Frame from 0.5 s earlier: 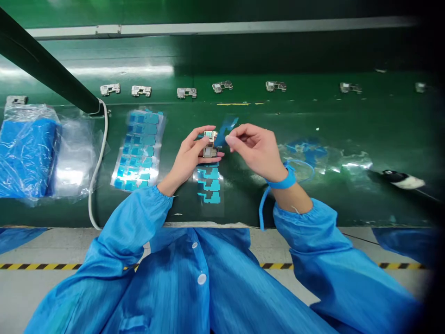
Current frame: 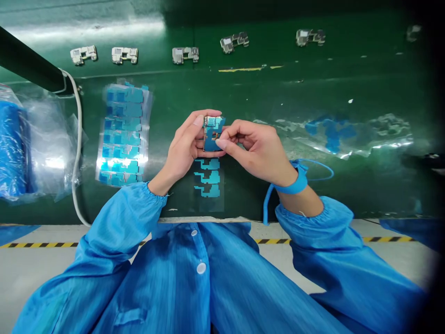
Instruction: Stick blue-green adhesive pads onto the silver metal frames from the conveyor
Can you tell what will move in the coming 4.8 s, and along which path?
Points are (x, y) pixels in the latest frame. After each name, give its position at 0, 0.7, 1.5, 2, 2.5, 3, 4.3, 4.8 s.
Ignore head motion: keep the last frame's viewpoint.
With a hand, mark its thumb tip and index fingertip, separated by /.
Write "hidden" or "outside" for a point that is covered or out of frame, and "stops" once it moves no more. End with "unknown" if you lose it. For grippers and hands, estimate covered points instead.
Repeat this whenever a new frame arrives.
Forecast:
silver metal frame: (213, 134) (211, 144) (210, 144) (211, 142) (212, 139) (214, 133) (210, 4) outside
blue-green adhesive pad: (213, 134) (210, 147) (209, 148) (210, 145) (210, 140) (213, 134) (208, 4) outside
silver metal frame: (186, 55) (186, 55) (186, 55) (186, 55) (186, 55) (186, 55) hidden (254, 28)
left hand: (203, 114)/(219, 116) (207, 115)/(222, 118) (207, 115)/(220, 117) (205, 115)/(221, 118) (205, 115)/(221, 116) (206, 115)/(220, 119) (190, 102)/(183, 93) (200, 116)/(202, 113)
right hand: (213, 145)/(223, 148) (212, 144)/(223, 146) (211, 146)/(223, 146) (212, 147)/(223, 148) (213, 147)/(224, 148) (212, 147)/(223, 147) (211, 58)/(216, 78) (235, 37)/(239, 33)

